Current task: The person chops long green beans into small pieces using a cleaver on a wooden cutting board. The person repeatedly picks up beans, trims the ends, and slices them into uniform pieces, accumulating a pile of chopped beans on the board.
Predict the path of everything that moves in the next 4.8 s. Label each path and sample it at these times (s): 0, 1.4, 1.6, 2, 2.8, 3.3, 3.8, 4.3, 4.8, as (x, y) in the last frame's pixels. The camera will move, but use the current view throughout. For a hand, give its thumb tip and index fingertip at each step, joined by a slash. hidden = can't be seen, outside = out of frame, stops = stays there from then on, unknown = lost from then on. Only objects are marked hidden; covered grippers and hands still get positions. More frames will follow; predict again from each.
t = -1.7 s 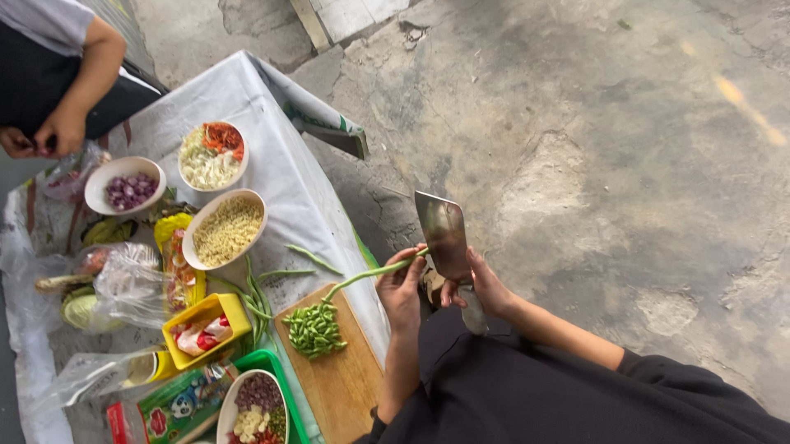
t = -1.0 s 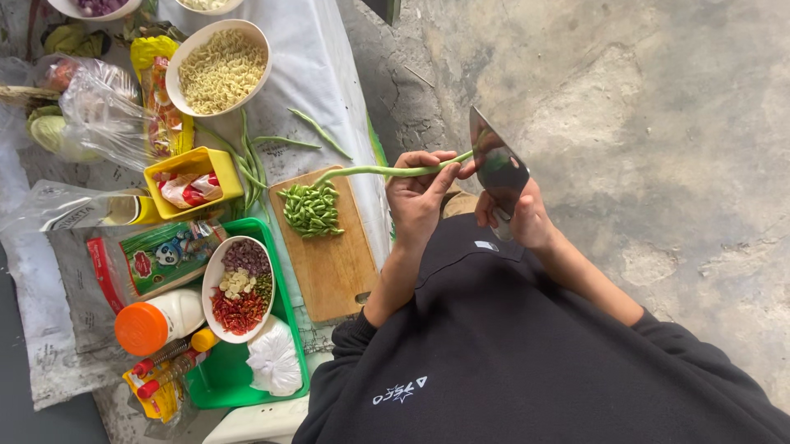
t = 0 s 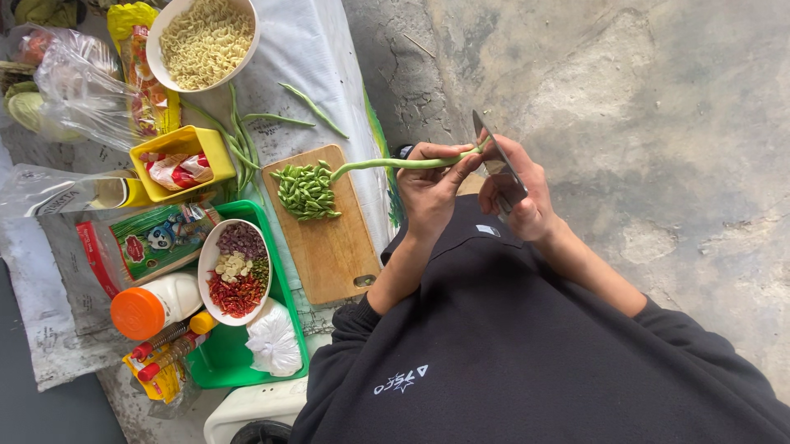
steel cleaver: (499, 163) (484, 159) (487, 154) (533, 115) (476, 203) (525, 163) (479, 189) (461, 210) (466, 204)
long green bean: (407, 164) (426, 101) (430, 103) (415, 113) (466, 106) (454, 118) (400, 131) (423, 141) (424, 140)
left hand: (469, 159)/(458, 153) (465, 162)/(453, 119) (465, 164)/(451, 121) (453, 164)/(441, 120) (465, 194)/(459, 135) (463, 184)/(453, 126) (452, 166)/(449, 140) (448, 168)/(447, 136) (455, 176)/(455, 136)
right hand: (533, 209)/(489, 139) (515, 203)/(481, 152) (520, 199)/(486, 148) (557, 165)/(527, 112) (507, 230)/(481, 171) (550, 196)/(512, 136) (507, 224)/(490, 160) (481, 245)/(472, 156) (487, 239)/(475, 165)

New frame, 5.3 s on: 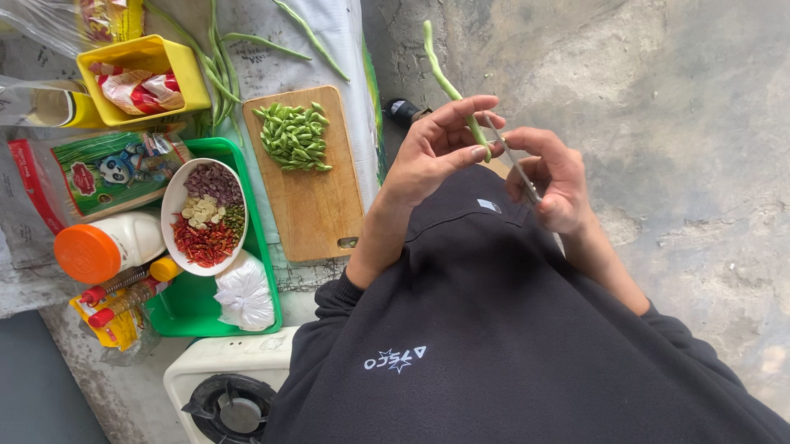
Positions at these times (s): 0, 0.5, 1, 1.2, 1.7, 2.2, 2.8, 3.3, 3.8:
steel cleaver: (515, 163) (542, 145) (632, 98) (629, 97) (679, 62) (642, 80) (529, 52) (343, 159) (312, 195)
long green bean: (453, 92) (462, 86) (522, 112) (504, 111) (479, 99) (506, 109) (452, 137) (325, 210) (329, 220)
left hand: (483, 153)/(492, 102) (483, 160)/(482, 81) (472, 177)/(491, 91) (480, 187)/(510, 115) (466, 181)/(457, 72) (473, 194)/(495, 97) (440, 185)/(442, 135) (327, 222)/(322, 221) (332, 222)/(325, 219)
right hand: (546, 208)/(507, 137) (566, 198)/(529, 123) (645, 164)/(589, 89) (644, 166)/(589, 96) (688, 114)/(627, 80) (684, 129)/(582, 72) (584, 86)/(487, 97) (377, 179)/(362, 168) (338, 180)/(332, 173)

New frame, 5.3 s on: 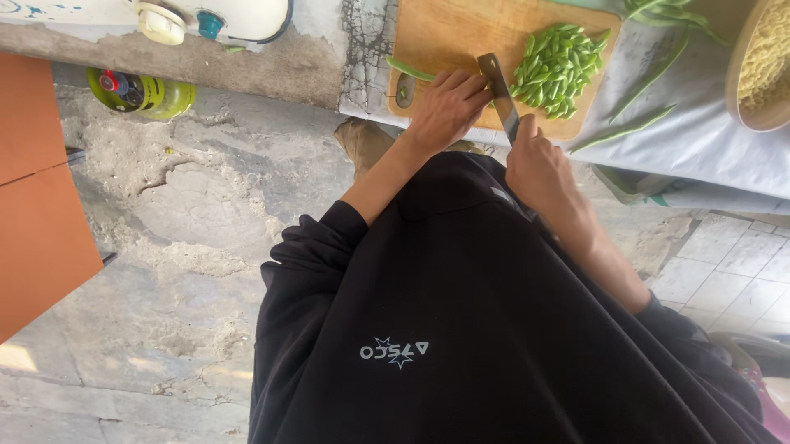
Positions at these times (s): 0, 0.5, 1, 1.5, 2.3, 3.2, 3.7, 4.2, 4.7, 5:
steel cleaver: (500, 95) (494, 69) (480, 52) (491, 94) (499, 69) (483, 50) (484, 33) (484, 79) (482, 52) (485, 78)
long green bean: (431, 78) (431, 79) (428, 80) (428, 80) (449, 67) (447, 48) (450, 48) (446, 42) stops
left hand: (482, 106)/(489, 96) (478, 106)/(484, 95) (472, 105)/(480, 93) (471, 104)/(478, 92) (470, 98)/(479, 90) (465, 91)/(472, 81) (459, 89)/(471, 76) (453, 87)/(467, 73) (465, 90)/(471, 77) (466, 92)/(471, 80)
right hand: (517, 149)/(529, 136) (515, 117)/(525, 106) (499, 101)/(513, 79) (519, 140)/(528, 125) (515, 116)/(529, 94) (503, 94)/(513, 85) (491, 81)/(521, 48) (501, 128)/(515, 112) (499, 101)/(513, 82) (496, 132)/(516, 109)

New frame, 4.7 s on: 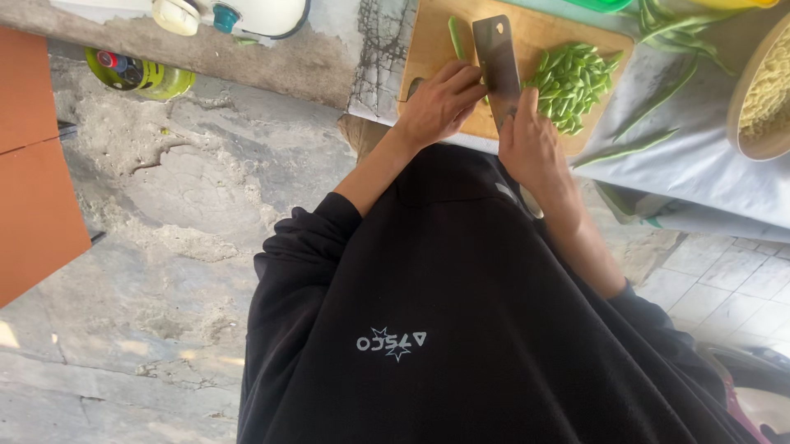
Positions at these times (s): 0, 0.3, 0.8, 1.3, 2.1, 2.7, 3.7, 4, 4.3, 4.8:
steel cleaver: (497, 67) (498, 91) (495, 61) (492, 38) (491, 69) (491, 53) (486, 54) (492, 91) (479, 48) (526, 71)
left hand: (477, 102)/(484, 90) (478, 104)/(484, 93) (474, 97)/(482, 88) (466, 93)/(478, 85) (478, 104)/(482, 94) (474, 98)/(479, 91) (458, 92)/(474, 80) (464, 90)/(472, 81) (462, 87)/(470, 78) (480, 97)/(489, 68)
right hand: (510, 116)/(526, 98) (505, 145)/(526, 124) (504, 110)/(519, 96) (500, 95)/(516, 77) (507, 120)/(521, 102) (500, 83)/(518, 59) (498, 88)/(514, 63) (507, 141)/(523, 120) (489, 73)/(510, 49) (525, 114)/(541, 97)

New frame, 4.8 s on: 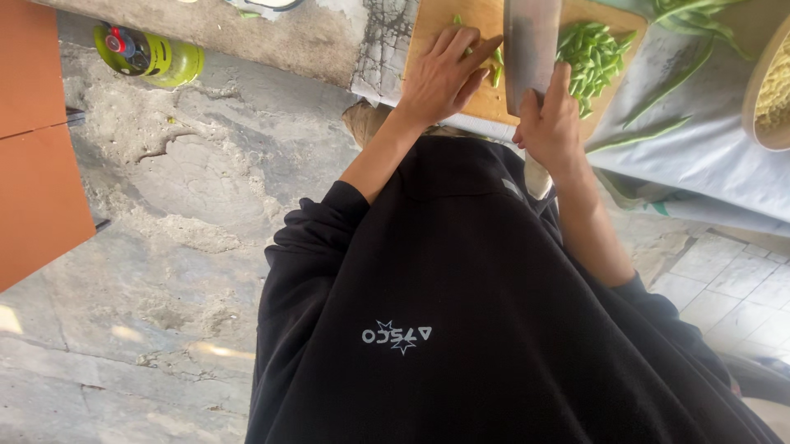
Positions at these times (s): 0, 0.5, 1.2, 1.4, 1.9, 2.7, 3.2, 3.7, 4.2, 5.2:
steel cleaver: (532, 47) (512, 63) (510, 72) (531, 65) (500, 64) (500, 46) (486, 41) (489, 40) (488, 31) (486, 36)
long green bean: (459, 23) (460, 24) (464, 46) (472, 66) (475, 72) (480, 82) (478, 70) (475, 57) hidden hidden
left hand: (483, 74)/(493, 42) (482, 73)/(481, 62) (452, 68)/(469, 60) (454, 60)/(469, 58) (479, 86)/(485, 80) (474, 83)/(475, 76) (473, 82)/(480, 74) (473, 75)/(478, 64) (467, 76)/(474, 65) (467, 70)/(472, 59)
right hand: (529, 93)/(547, 75) (516, 109)/(528, 96) (518, 117)/(532, 98) (532, 113)/(550, 97) (511, 114)/(531, 86) (513, 83)/(532, 54) (494, 96)/(513, 73) (500, 87)/(519, 63) (498, 65)/(516, 39) (498, 81)/(518, 53)

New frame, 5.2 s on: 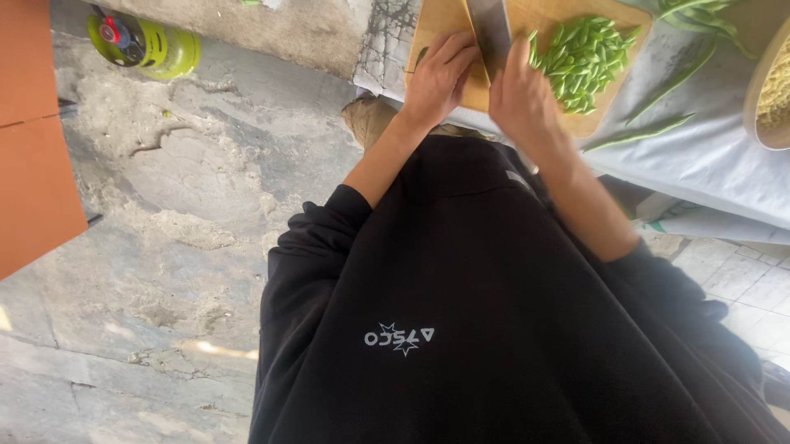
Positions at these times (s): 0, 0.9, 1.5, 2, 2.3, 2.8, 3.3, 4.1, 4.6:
steel cleaver: (490, 28) (491, 31) (486, 21) (585, 19) (676, 72) (662, 94) (653, 79) (671, 93) (659, 98)
pile of chopped green beans: (584, 62) (584, 62) (584, 62) (584, 62) (580, 63) (591, 67) (595, 68) (601, 64) (590, 78)
left hand: (470, 62)/(476, 50) (471, 58)/(473, 49) (474, 62)/(475, 47) (489, 64)/(490, 37) (546, 104)/outside (584, 122)/(608, 20) (583, 140)/(623, 35) (592, 123)/(640, 11) (593, 124)/(635, 50)
right hand: (502, 74)/(522, 46) (500, 62)/(518, 36) (493, 64)/(516, 36) (568, 74)/(611, 34) (636, 116)/(659, 106) (644, 134)/(651, 126) (635, 119)/(642, 113) (644, 135)/(654, 122) (641, 142)/(649, 126)

